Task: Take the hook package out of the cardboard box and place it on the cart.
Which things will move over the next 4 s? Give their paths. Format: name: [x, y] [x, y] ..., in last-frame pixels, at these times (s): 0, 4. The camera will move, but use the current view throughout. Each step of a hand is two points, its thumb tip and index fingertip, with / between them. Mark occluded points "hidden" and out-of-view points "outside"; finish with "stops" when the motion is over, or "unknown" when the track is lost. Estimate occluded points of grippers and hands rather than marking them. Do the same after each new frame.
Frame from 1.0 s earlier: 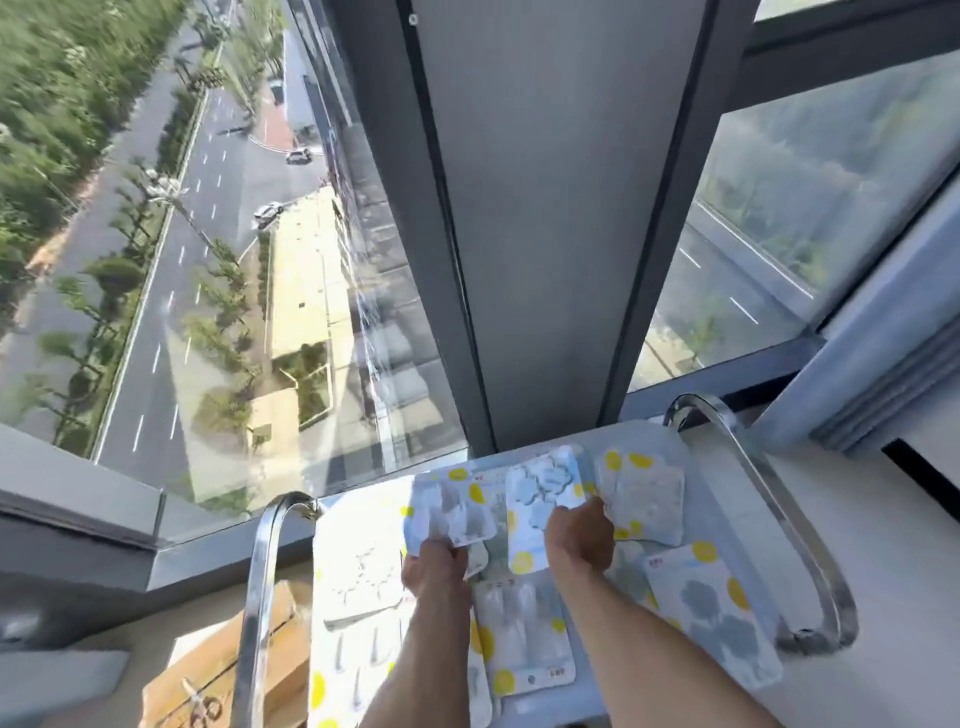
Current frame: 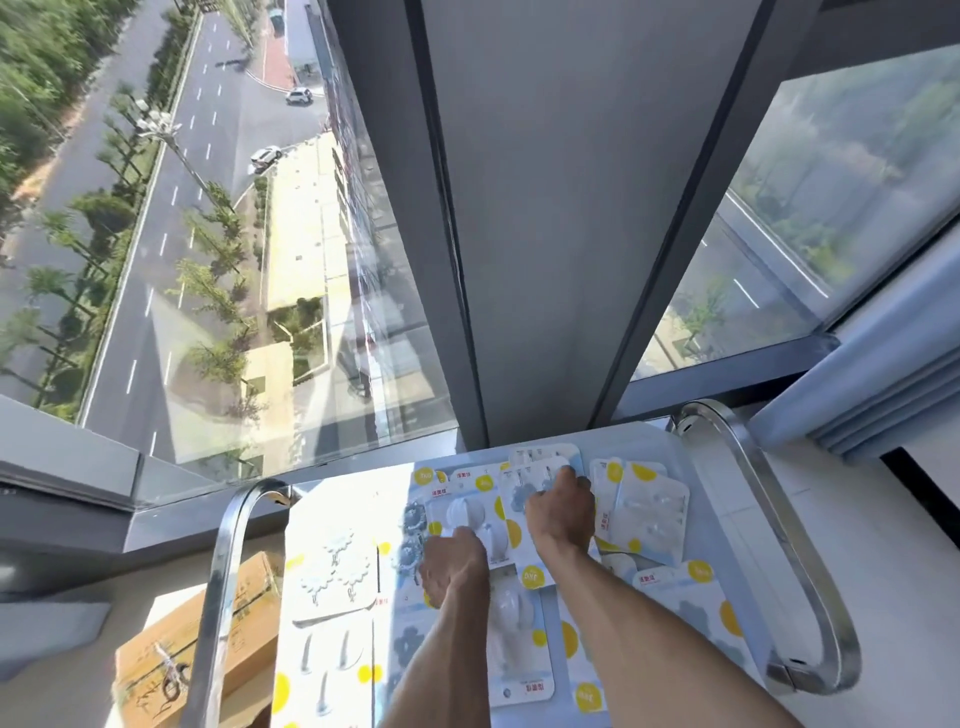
left hand: [456, 534]/[461, 550] outside
right hand: [546, 492]/[559, 476] outside

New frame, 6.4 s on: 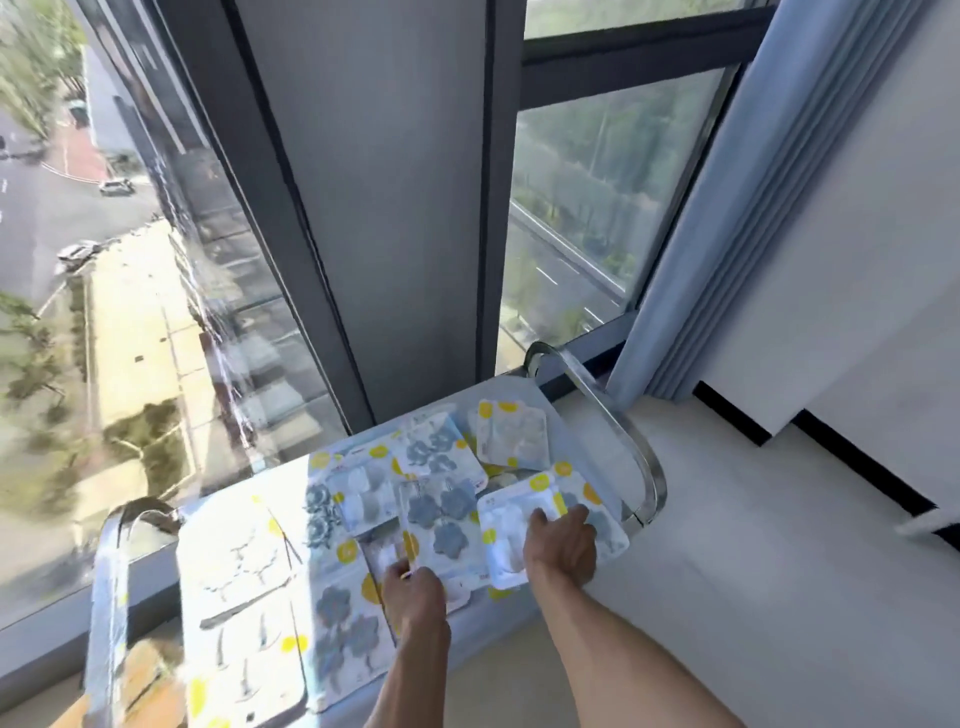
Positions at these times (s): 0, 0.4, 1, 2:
blue flower hook package: [442, 528] [442, 535] [434, 549] [336, 647]
white hook package: [518, 527] [505, 522] [498, 521] [406, 628]
left hand: [420, 582]/[414, 561] [423, 594]/[411, 595] [415, 597]/[398, 603] outside
right hand: [545, 513]/[572, 517] [529, 511]/[553, 515] [507, 505]/[525, 493] [78, 702]/[100, 681]

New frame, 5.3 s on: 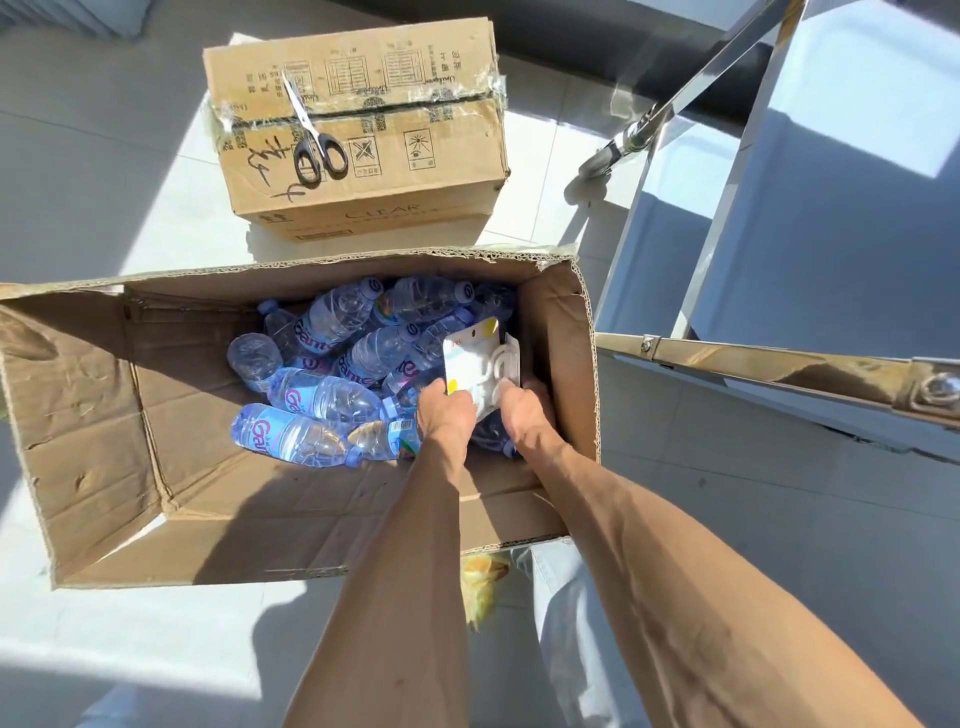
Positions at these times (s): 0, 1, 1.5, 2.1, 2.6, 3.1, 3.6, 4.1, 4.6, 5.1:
white hook package: [474, 365] hidden hidden hidden outside hidden hidden hidden hidden hidden
white hook package: [507, 365] hidden hidden outside outside hidden hidden hidden hidden hidden

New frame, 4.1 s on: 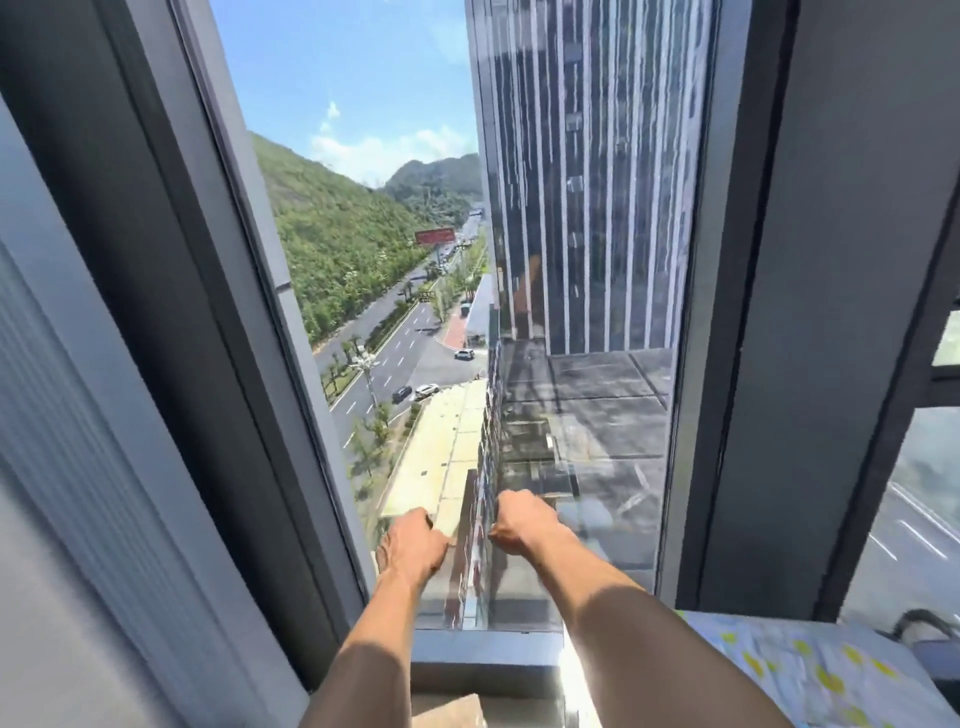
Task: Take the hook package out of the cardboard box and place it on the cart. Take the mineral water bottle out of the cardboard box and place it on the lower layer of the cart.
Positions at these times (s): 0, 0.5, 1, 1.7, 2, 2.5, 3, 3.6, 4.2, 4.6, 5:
left hand: [425, 537]/[432, 533] [403, 575]/[404, 557] [303, 615]/[310, 608] outside outside outside outside outside unknown
right hand: [507, 527]/[503, 528] [477, 536]/[474, 534] [397, 593]/[402, 595] outside outside outside outside outside outside outside outside

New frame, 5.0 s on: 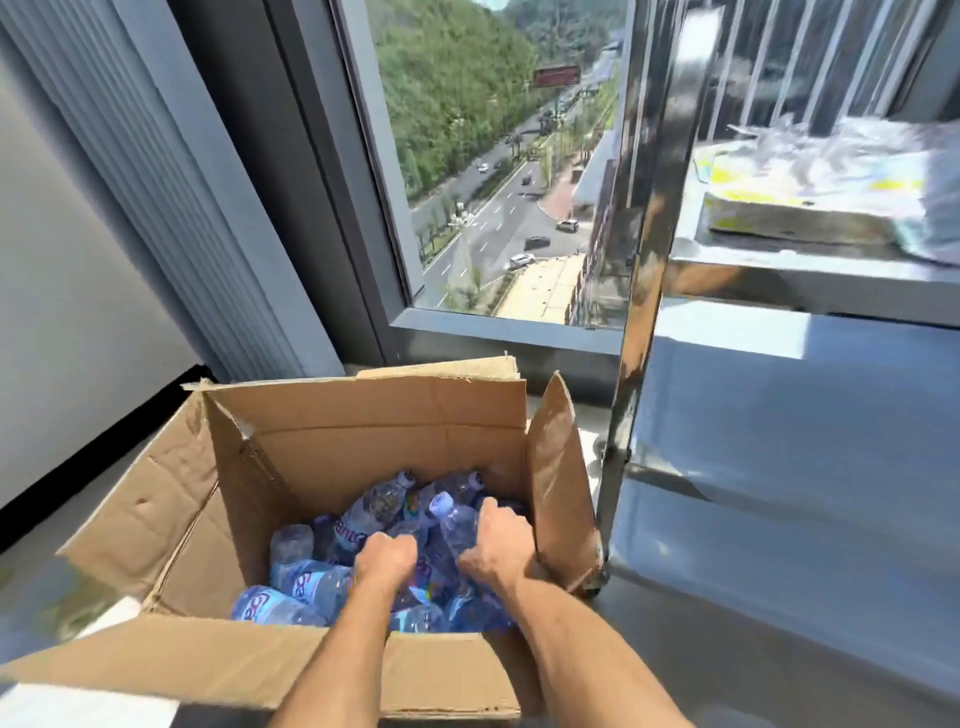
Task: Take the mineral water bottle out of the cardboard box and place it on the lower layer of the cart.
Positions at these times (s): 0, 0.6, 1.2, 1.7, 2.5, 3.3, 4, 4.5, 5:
mineral water bottle: [463, 536] [644, 438] [836, 452] [834, 424] [782, 365] [737, 330] [719, 324] stops
left hand: [403, 552]/[400, 563] [623, 447]/[622, 436] [822, 466]/[802, 468] [822, 449]/[798, 407] [720, 429]/[709, 410] [706, 437]/[678, 429] [702, 445]/[675, 436] [763, 477]/[747, 449] [551, 471]/[561, 506]
right hand: [462, 552]/[485, 516] [626, 353]/[609, 406] [839, 387]/[806, 413] [836, 380]/[837, 375] [765, 360]/[797, 351] [733, 310]/[759, 305] [693, 339]/[737, 313] [794, 388]/[800, 355] [716, 387]/[716, 386]

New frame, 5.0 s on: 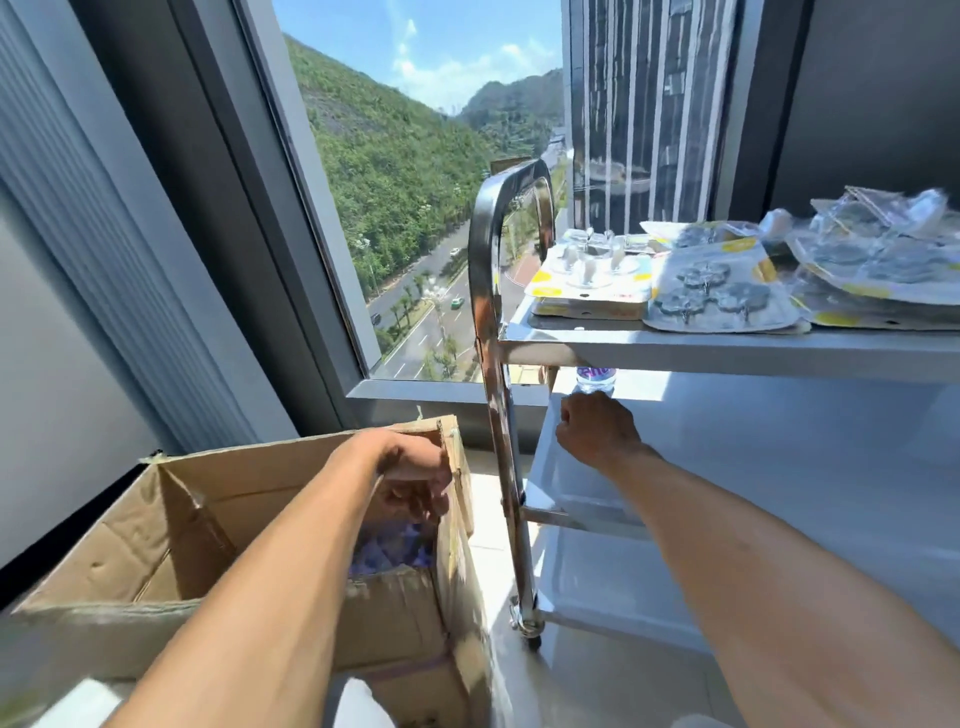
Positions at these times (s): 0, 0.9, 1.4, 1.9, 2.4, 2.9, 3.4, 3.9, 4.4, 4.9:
mineral water bottle: hidden hidden hidden [404, 621] [394, 475] [542, 481] [652, 441] [640, 417] [614, 407] [594, 388]
left hand: [433, 494]/[441, 522] [411, 614]/[406, 613] unknown
right hand: [567, 419]/[571, 419] [603, 439]/[603, 426] [591, 433]/[592, 420] [586, 435]/[592, 417] [563, 432]/[564, 433] [530, 428]/[526, 452] [703, 392]/[668, 424] [619, 385]/[658, 381] [586, 409]/[629, 378] [580, 417]/[612, 387]

